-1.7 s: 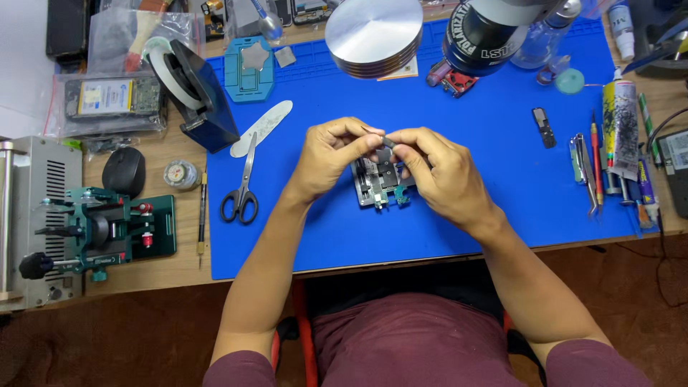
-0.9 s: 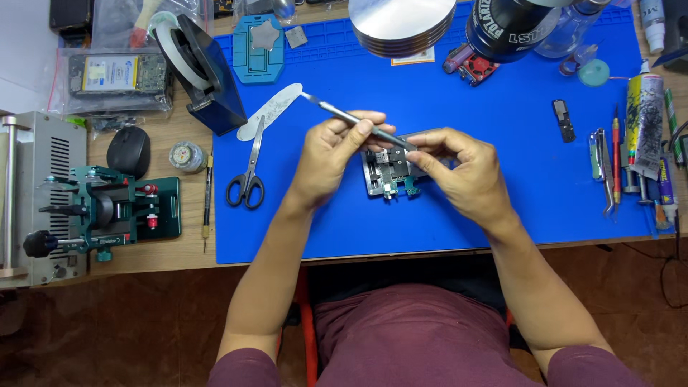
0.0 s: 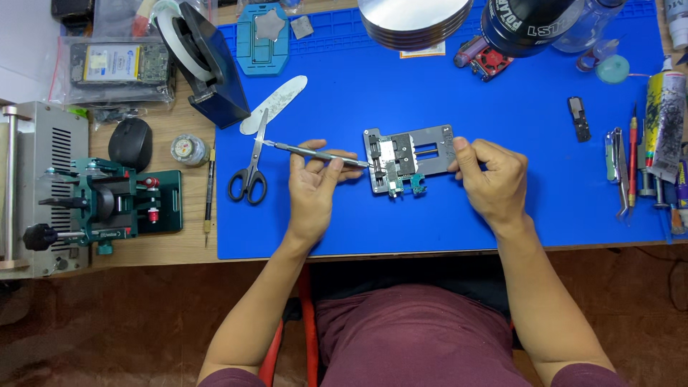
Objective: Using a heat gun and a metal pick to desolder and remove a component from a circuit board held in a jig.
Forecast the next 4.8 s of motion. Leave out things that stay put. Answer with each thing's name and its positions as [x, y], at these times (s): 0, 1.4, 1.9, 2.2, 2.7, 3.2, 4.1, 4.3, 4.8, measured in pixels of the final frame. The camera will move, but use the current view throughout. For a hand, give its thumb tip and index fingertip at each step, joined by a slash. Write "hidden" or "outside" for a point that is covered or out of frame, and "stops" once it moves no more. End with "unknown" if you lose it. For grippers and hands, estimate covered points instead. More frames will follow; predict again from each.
double-ended metal pick: [317, 155] [323, 182] [319, 180] [332, 185] [330, 179] [374, 221] [311, 185] [311, 185] [324, 188]
left hand: [338, 160]/[322, 141] [343, 183]/[326, 177] [345, 185]/[330, 157] [355, 190]/[340, 161] [348, 186]/[339, 153] [352, 212]/[384, 199] [328, 183]/[316, 171] [328, 182]/[317, 173] [345, 188]/[334, 182]
right hand: [457, 136]/[451, 171] [391, 174]/[393, 176] [433, 149]/[440, 179] [397, 194]/[397, 193] [421, 181]/[440, 211] [420, 191]/[410, 192] [448, 160]/[456, 143] [424, 186]/[434, 123] [432, 180]/[435, 133]

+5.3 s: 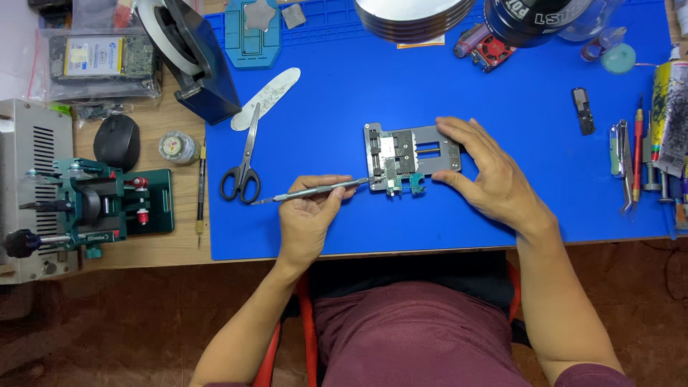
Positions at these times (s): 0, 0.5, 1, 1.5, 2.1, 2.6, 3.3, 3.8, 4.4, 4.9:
double-ended metal pick: [319, 190] [317, 191] [318, 190] [317, 191] [317, 189] [307, 173] [297, 170] [292, 174] [287, 171] [286, 173]
left hand: [344, 189]/[337, 182] [344, 189]/[338, 183] [346, 189]/[340, 182] [345, 188]/[339, 182] [343, 187]/[338, 179] [325, 172]/[324, 161] [316, 168]/[310, 160] [311, 170]/[305, 163] [306, 167]/[298, 161] [306, 168]/[299, 162]
right hand: [431, 176]/[436, 127] [430, 175]/[435, 128] [430, 175]/[435, 128] [430, 175]/[435, 128] [430, 178]/[436, 128] [503, 133]/[501, 119] [537, 137]/[536, 163] [681, 120]/outside [432, 178]/[442, 113] [431, 179]/[439, 117]

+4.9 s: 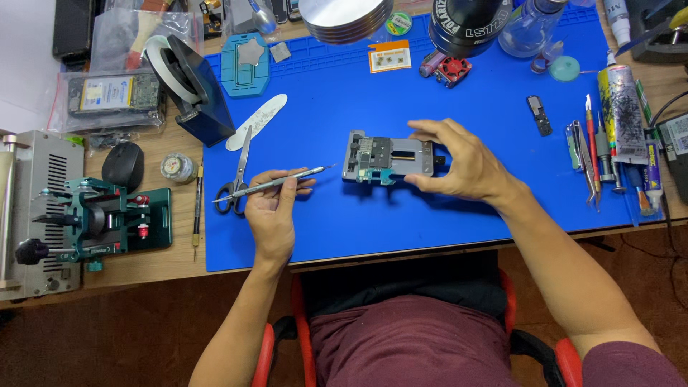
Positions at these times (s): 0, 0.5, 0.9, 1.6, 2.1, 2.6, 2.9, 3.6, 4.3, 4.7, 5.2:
double-ended metal pick: [275, 183] [275, 184] [281, 184] [297, 192] [300, 192] [302, 192] [302, 191] [297, 190] [287, 189] stops
left hand: [293, 177]/[287, 174] [293, 179]/[289, 175] [299, 180]/[293, 176] [320, 191]/[311, 186] [322, 190]/[314, 185] [323, 192]/[315, 186] [323, 191]/[315, 185] [318, 187]/[311, 183] [305, 185]/[303, 178] stops
right hand: [408, 184]/[409, 127] [424, 167]/[423, 121] [414, 180]/[411, 132] [411, 181]/[404, 129] [409, 180]/[403, 130] [410, 181]/[403, 131] [409, 180]/[403, 131] [410, 182]/[404, 133] [367, 110]/[363, 100] [278, 60]/[279, 42] [280, 62]/[283, 43]

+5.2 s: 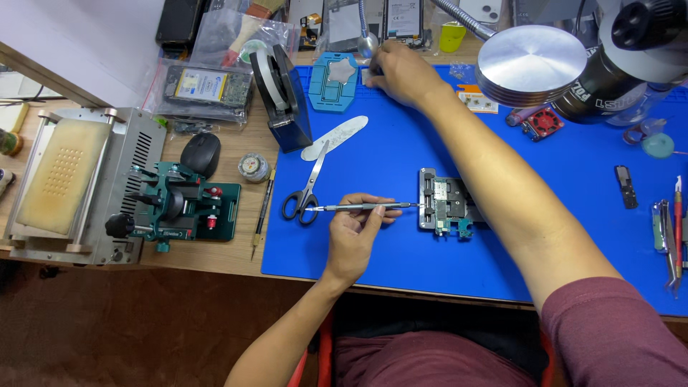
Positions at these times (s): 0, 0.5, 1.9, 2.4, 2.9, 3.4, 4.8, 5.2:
small square metal plate: [368, 77] [432, 107] [450, 201] [450, 199] [452, 199] [455, 199] [447, 198] [443, 198]
right hand: [367, 83]/[373, 67] [433, 109]/[441, 104] [450, 215]/[445, 190] [453, 212]/[449, 190] [462, 198]/[458, 181] [476, 194]/[474, 179] [451, 194]/[449, 187] [447, 194]/[446, 187]

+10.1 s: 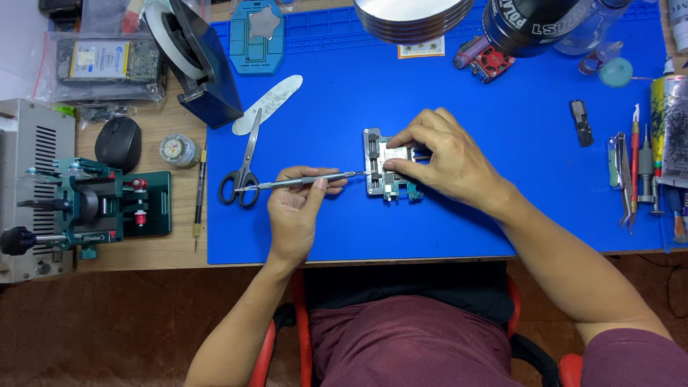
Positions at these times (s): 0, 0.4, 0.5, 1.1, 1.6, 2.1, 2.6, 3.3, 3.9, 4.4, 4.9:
round silver gooseneck lamp: [414, 11] [414, 11] [414, 11] [414, 11] [414, 11] outside [432, 80] [379, 97] stops
right hand: [389, 165]/[392, 147] [401, 169]/[398, 150] [396, 170]/[395, 150] [396, 172]/[395, 151] [397, 170]/[393, 144] outside outside outside/[328, 12] [489, 152]/[484, 144] outside outside

